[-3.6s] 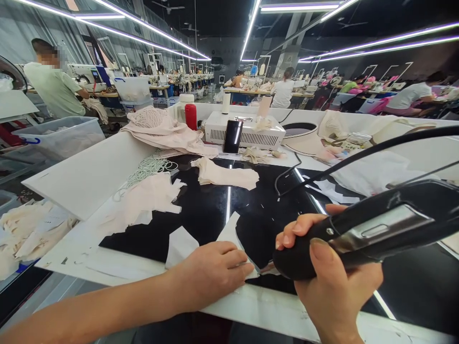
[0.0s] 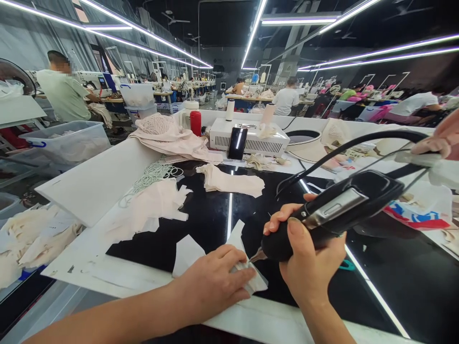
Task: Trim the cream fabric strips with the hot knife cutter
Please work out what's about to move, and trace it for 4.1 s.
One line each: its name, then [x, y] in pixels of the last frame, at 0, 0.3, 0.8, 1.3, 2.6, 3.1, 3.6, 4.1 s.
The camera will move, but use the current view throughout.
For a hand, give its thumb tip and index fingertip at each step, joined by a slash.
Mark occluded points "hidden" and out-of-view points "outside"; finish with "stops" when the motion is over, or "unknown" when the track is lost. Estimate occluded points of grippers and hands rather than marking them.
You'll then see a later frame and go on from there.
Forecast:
black hot knife cutter: [330, 213] [327, 212] [330, 214] [316, 202] [325, 214] [317, 206] [303, 204] [313, 181]
cream fabric piece: [222, 258] [231, 276] [230, 276] [231, 276] [236, 290] [235, 289] [233, 284] [226, 277]
left hand: [252, 292]/[253, 273] [245, 273]/[236, 260] [238, 268]/[239, 259] [238, 268]/[243, 260] [241, 279]/[237, 261] [237, 277]/[236, 262] [238, 276]/[238, 262] [233, 251]/[235, 245]
right hand: [284, 212]/[305, 200] [283, 212]/[303, 200] [283, 213]/[304, 202] [276, 202]/[298, 192] [278, 215]/[301, 202] [273, 205]/[294, 195] [267, 200]/[286, 194] [277, 188]/[291, 189]

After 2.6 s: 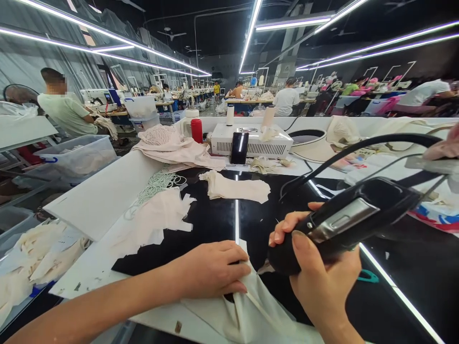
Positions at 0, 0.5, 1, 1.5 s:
black hot knife cutter: [339, 224] [328, 216] [313, 213] [322, 188]
cream fabric piece: [247, 308] [247, 306] [244, 301] [236, 292]
left hand: [252, 295]/[246, 274] [248, 293]/[246, 275] [249, 292]/[247, 275] [241, 262]/[243, 255]
right hand: [287, 226]/[310, 211] [280, 215]/[303, 203] [273, 210]/[293, 202] [283, 196]/[299, 196]

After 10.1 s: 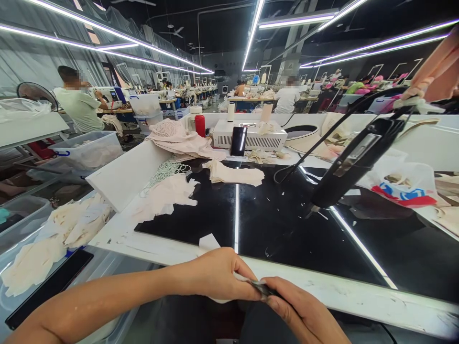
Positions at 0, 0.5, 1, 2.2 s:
cream fabric piece: [214, 263] [215, 263] [223, 282] [236, 188]
teal thread snips: hidden [264, 291] [320, 245] hidden
left hand: [267, 307]/[259, 306] [268, 308]/[254, 313] [257, 281]/[250, 287] [222, 165]/[220, 173]

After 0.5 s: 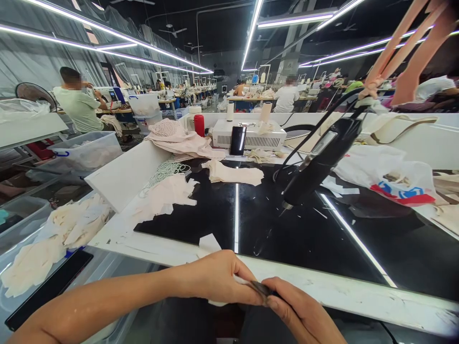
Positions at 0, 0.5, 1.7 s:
cream fabric piece: [214, 263] [222, 281] [235, 187]
teal thread snips: [263, 290] [319, 243] hidden
left hand: [267, 307]/[253, 312] [255, 280]/[249, 286] [221, 165]/[219, 173]
right hand: [262, 287]/[261, 309] [320, 252]/[316, 242] [240, 184]/[241, 193]

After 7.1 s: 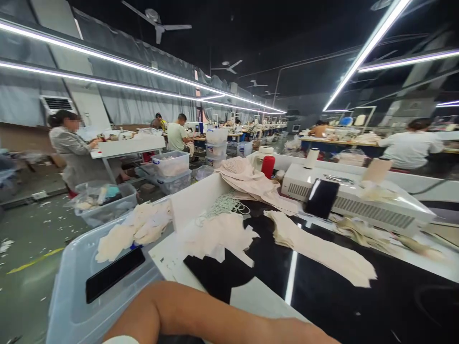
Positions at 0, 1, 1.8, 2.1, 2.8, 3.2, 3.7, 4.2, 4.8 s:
cream fabric piece: hidden [286, 335] [284, 342] [284, 343] [283, 339] [280, 340] [279, 339] stops

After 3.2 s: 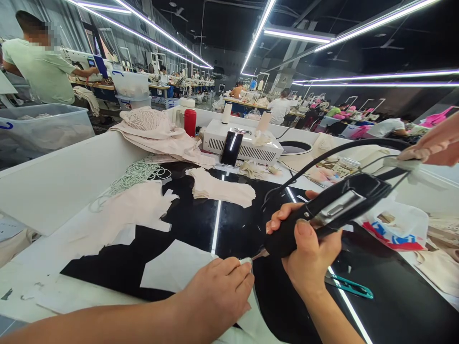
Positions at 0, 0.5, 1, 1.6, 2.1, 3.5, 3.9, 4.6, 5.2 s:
black hot knife cutter: [324, 213] [331, 211] [322, 211] [320, 214] [314, 215] [393, 270] [387, 268] [379, 267] [384, 266]
cream fabric piece: [199, 275] [199, 274] [198, 275] [197, 275] [196, 275] [195, 261] stops
left hand: [253, 301]/[249, 276] [252, 301]/[248, 276] [253, 301]/[248, 275] [249, 299]/[246, 274] [250, 299]/[246, 273] [256, 296]/[253, 306] [262, 295]/[253, 308] [262, 291]/[250, 299] [263, 291]/[251, 301]
right hand: [292, 213]/[305, 197] [297, 210]/[311, 195] [290, 211]/[305, 196] [288, 213]/[300, 202] [279, 212]/[293, 200] [339, 258]/[354, 239] [339, 259]/[349, 237] [328, 256]/[342, 253] [338, 258]/[345, 250]

